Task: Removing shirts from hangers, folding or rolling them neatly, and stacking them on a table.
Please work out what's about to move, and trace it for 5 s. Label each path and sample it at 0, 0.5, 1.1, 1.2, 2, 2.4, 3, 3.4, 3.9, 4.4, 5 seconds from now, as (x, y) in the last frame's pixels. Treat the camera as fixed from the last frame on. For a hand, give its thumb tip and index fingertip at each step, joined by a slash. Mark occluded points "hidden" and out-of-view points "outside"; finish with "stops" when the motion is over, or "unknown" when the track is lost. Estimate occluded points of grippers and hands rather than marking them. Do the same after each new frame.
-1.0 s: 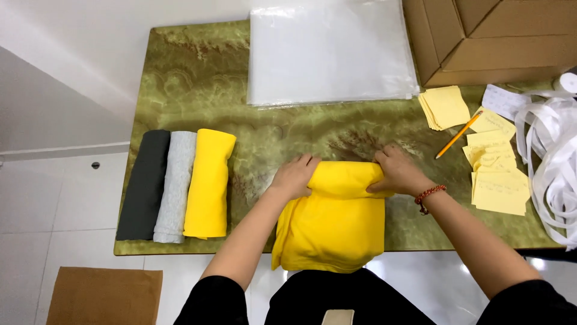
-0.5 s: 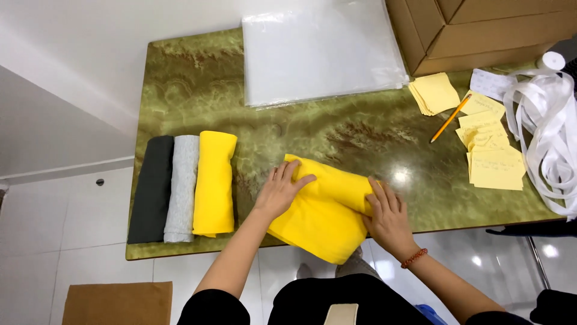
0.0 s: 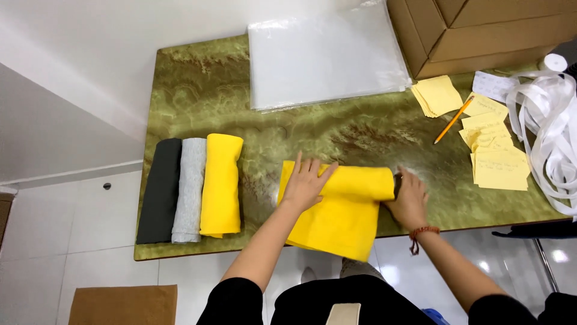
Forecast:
yellow shirt: (335, 203) (345, 192) (350, 197) (349, 196) (340, 207) (345, 212) (319, 205) (303, 210) (184, 192) (164, 186) hidden
left hand: (321, 197)/(333, 164) (328, 188)/(337, 154) (328, 178)/(346, 162) (330, 183)/(348, 169) (337, 206)/(323, 182) (327, 229)/(324, 196) (305, 241)/(297, 209) (283, 256)/(260, 219) (184, 242)/(147, 230) (185, 220)/(144, 220) (342, 180)/(335, 156)
right hand: (383, 197)/(401, 166) (384, 187)/(393, 190) (392, 201)/(405, 192) (390, 181)/(401, 163) (377, 206)/(373, 187) (378, 212)/(391, 185) (337, 195)/(351, 185) (318, 189)/(331, 181) (187, 152)/(201, 144) (179, 133)/(183, 122) (525, 106)/(506, 100)

